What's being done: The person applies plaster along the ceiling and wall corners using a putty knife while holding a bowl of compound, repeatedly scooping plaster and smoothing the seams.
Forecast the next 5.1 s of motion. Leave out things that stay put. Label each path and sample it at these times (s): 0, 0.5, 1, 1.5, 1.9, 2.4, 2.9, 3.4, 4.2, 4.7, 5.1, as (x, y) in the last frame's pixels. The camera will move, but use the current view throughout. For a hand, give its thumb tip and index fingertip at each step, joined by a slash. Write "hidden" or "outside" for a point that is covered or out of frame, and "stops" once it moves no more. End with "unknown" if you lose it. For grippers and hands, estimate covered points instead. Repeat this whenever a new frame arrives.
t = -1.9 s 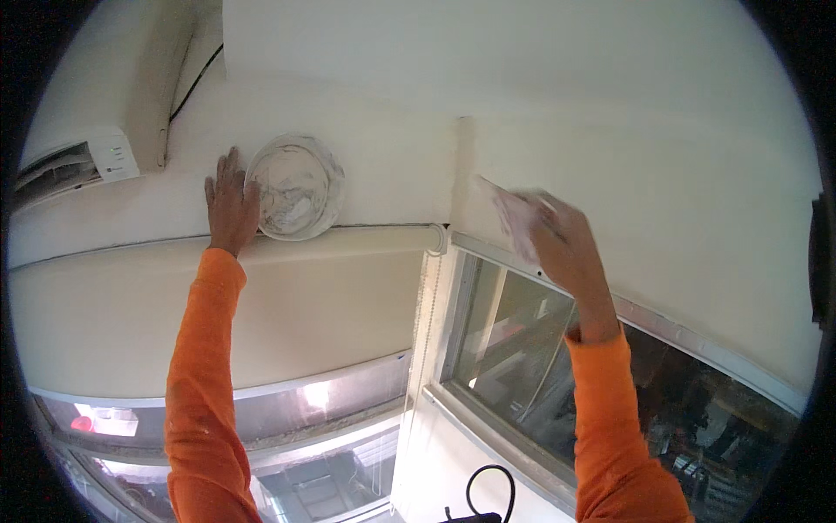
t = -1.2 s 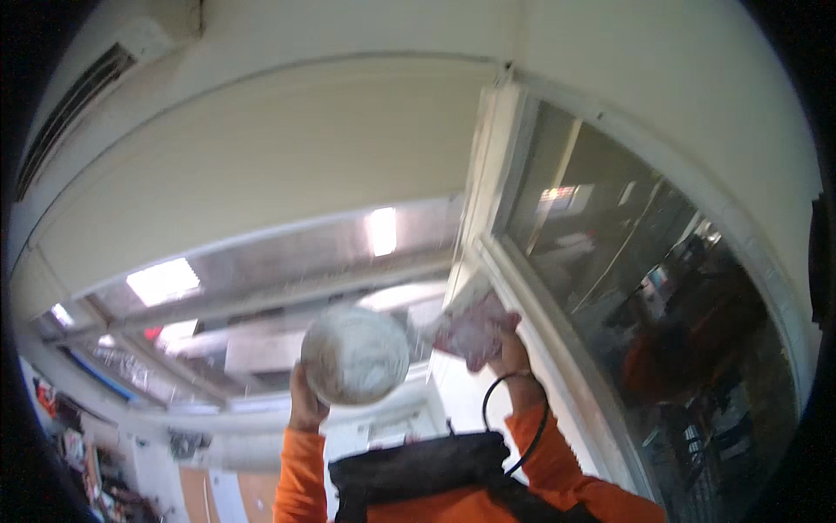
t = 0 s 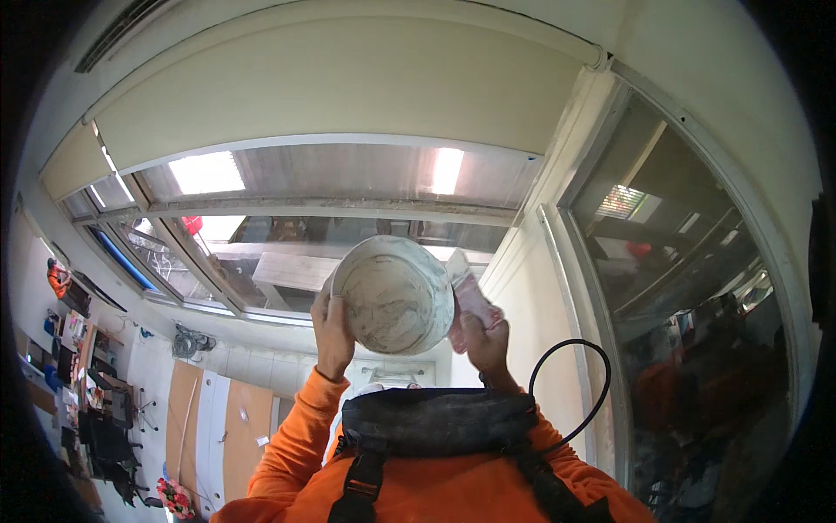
white bowl of plaster: (392, 295) (382, 296) (381, 285) (377, 284) (373, 296) (350, 274) (333, 276) (308, 279) (307, 291) (298, 285) (324, 281)
red plastic putty scraper: (470, 301) (466, 302) (454, 296) (441, 311) (429, 332) (434, 323) (437, 290) (416, 312) (421, 263) (393, 293) (410, 302)
left hand: (343, 296)/(349, 269) (335, 299)/(340, 272) (330, 292)/(336, 264) (333, 282)/(334, 260) (329, 301)/(333, 282) (309, 292)/(311, 271) (299, 297)/(294, 270) (282, 307)/(274, 290) (286, 315)/(267, 297) (267, 314)/(259, 293) (283, 308)/(281, 284)
right hand: (475, 311)/(468, 302) (471, 319)/(464, 303) (457, 317)/(458, 293) (446, 320)/(447, 297) (433, 332)/(432, 323) (442, 323)/(441, 321) (440, 311)/(433, 308) (436, 307)/(430, 302) (394, 306)/(398, 297) (410, 294)/(407, 295) (415, 313)/(409, 295)

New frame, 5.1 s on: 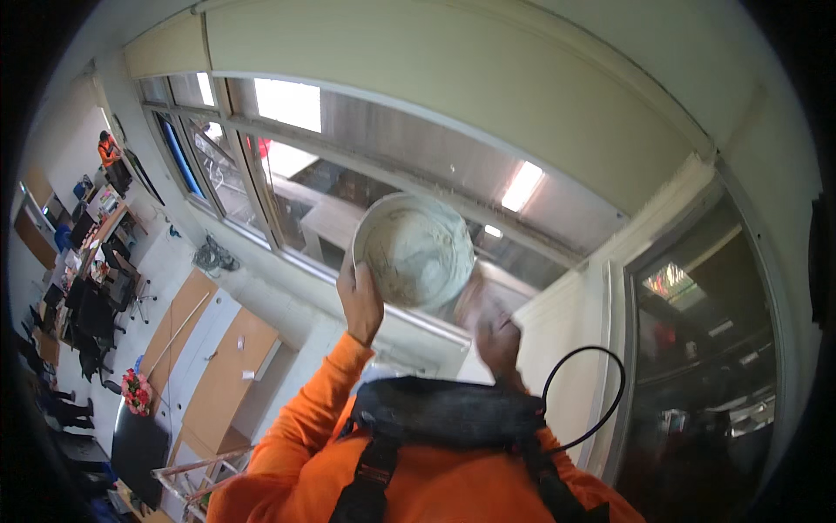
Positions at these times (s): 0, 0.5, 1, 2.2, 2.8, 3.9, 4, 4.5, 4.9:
white bowl of plaster: (413, 251) (423, 261) (435, 278) (443, 284) (446, 228) (626, 26) (630, 30) (620, 23) (612, 23)
red plastic putty scraper: (481, 301) (497, 317) (459, 294) (460, 291) (534, 290) (789, 134) (790, 138) (781, 112) (772, 115)
left hand: (362, 261)/(366, 238) (384, 278)/(373, 238) (403, 297)/(403, 252) (409, 282)/(419, 243) (418, 207)/(424, 190) outside outside outside outside
right hand: (482, 313)/(481, 294) (514, 301)/(506, 297) (466, 278)/(458, 272) (458, 277)/(461, 273) (566, 269)/(555, 266) (761, 119)/(769, 107) (767, 125)/(773, 112) (753, 105)/(757, 104) (751, 117)/(757, 107)

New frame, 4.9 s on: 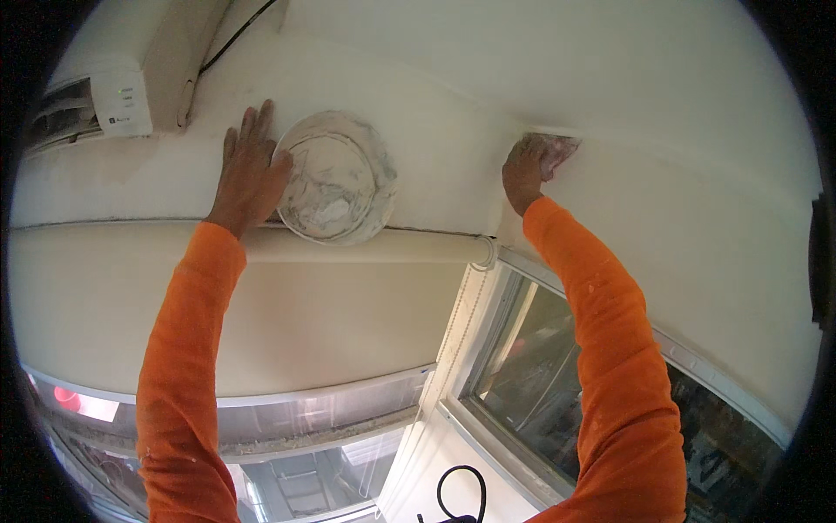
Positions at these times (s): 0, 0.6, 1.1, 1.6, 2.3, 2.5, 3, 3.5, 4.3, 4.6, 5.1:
white bowl of plaster: (334, 178) (338, 178) (337, 178) (341, 177) (340, 179) (341, 179) (314, 179) (347, 446) outside outside (352, 501)
red plastic putty scraper: (550, 152) (552, 139) (552, 147) (557, 151) (558, 149) (554, 148) (457, 314) (467, 459) (433, 507) (418, 512) (454, 469)
left hand: (279, 153)/(269, 133) (284, 152)/(276, 121) (281, 155)/(277, 119) (283, 155)/(280, 114) (280, 159)/(275, 113) (284, 162)/(277, 111) (265, 158)/(265, 123) (291, 455)/(289, 435) outside/(326, 522) outside/(325, 519) (323, 505)/(279, 479)
right hand: (524, 172)/(528, 155) (516, 165)/(524, 157) (520, 162)/(523, 143) (525, 158)/(535, 139) (522, 161)/(526, 152) (518, 168)/(521, 163) (470, 318)/(456, 309) (471, 435)/(462, 431) (434, 480)/(424, 489) (416, 497)/(408, 495) (452, 460)/(438, 452)

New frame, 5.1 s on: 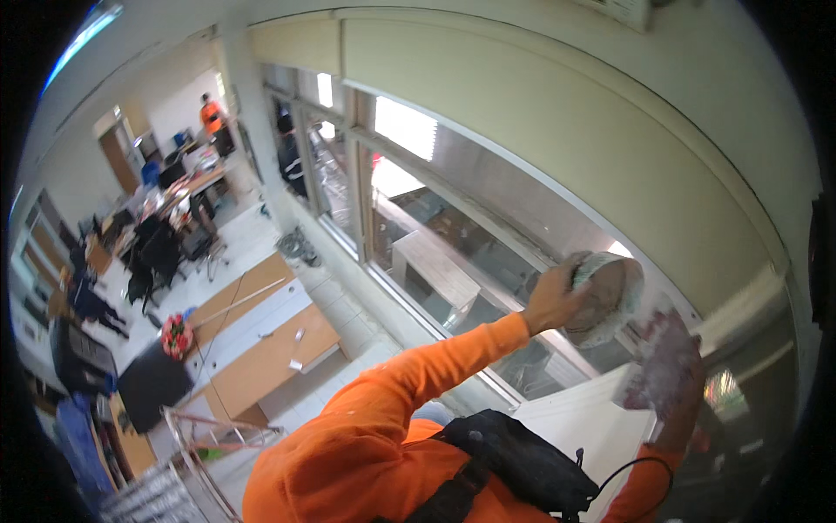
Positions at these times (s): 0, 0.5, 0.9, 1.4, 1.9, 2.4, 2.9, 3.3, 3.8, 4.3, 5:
white bowl of plaster: (602, 298) (683, 200) (723, 137) (724, 149) stops
red plastic putty scraper: (660, 356) (811, 248) hidden hidden hidden hidden hidden hidden hidden hidden hidden
left hand: (587, 281)/(579, 245) (664, 162)/(669, 145) (698, 96)/(697, 92) (702, 105)/(700, 102) (712, 107)/(703, 105) (706, 108)/(697, 107) stops
right hand: (668, 345)/(665, 333) (807, 276)/(812, 246) unknown

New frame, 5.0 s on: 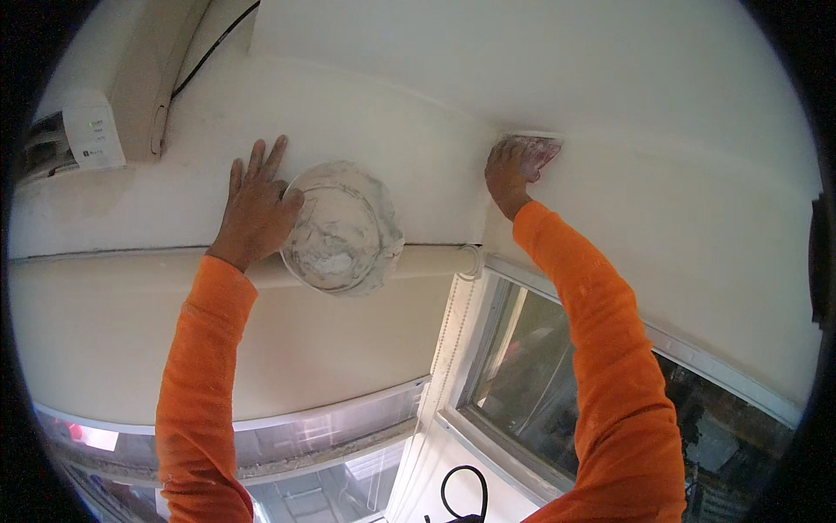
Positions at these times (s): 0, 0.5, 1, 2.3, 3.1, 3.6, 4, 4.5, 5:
white bowl of plaster: (341, 229) (346, 221) (337, 225) outside outside outside outside outside outside
red plastic putty scraper: (532, 154) (534, 181) (537, 183) outside hidden hidden hidden outside outside
left hand: (293, 193)/(280, 194) (300, 184)/(287, 179) (292, 197)/(284, 191) outside outside outside outside outside outside
right hand: (498, 169)/(500, 147) (499, 206)/(500, 194) (500, 206)/(506, 195) outside unknown

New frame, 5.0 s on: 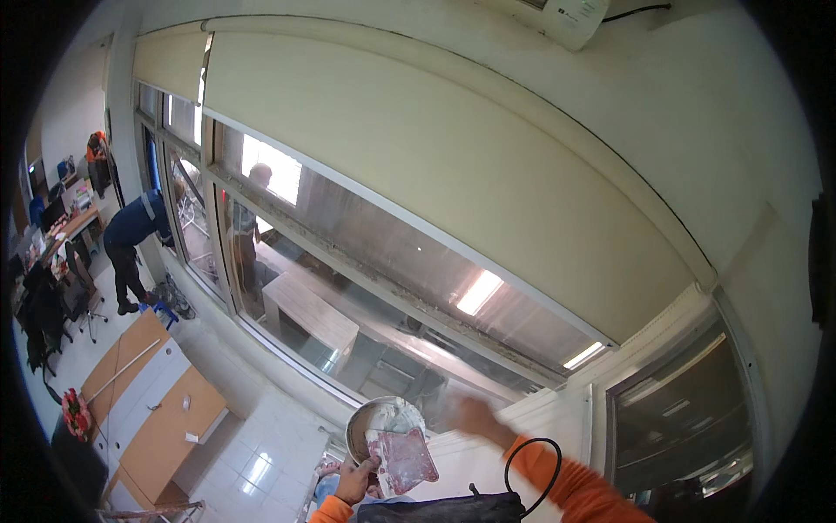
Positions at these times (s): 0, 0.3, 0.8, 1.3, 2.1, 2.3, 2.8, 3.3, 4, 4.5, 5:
white bowl of plaster: (385, 433) (359, 429) (333, 436) (344, 438) (319, 399) (327, 406) (359, 433) (361, 442) (442, 456) (455, 447) (321, 382)
red plastic putty scraper: (401, 459) (378, 457) (353, 459) (361, 461) (387, 432) (440, 400) (386, 446) (371, 450) (451, 465) (461, 457) (331, 387)
left hand: (376, 459)/(370, 446) (355, 459)/(354, 449) (325, 458)/(327, 456) (332, 460)/(335, 455) (312, 432)/(310, 417) (310, 437)/(322, 429) (356, 465)/(354, 456) (354, 510)/(335, 501) outside outside outside
right hand: (433, 411)/(446, 406) (544, 97)/(547, 75) (545, 70)/(540, 36) (541, 74)/(542, 40) (409, 439)/(404, 425) (460, 416)/(453, 406) (409, 448)/(403, 441) (396, 452)/(387, 450) (465, 474)/(461, 470) (472, 473)/(468, 464) (339, 387)/(338, 372)

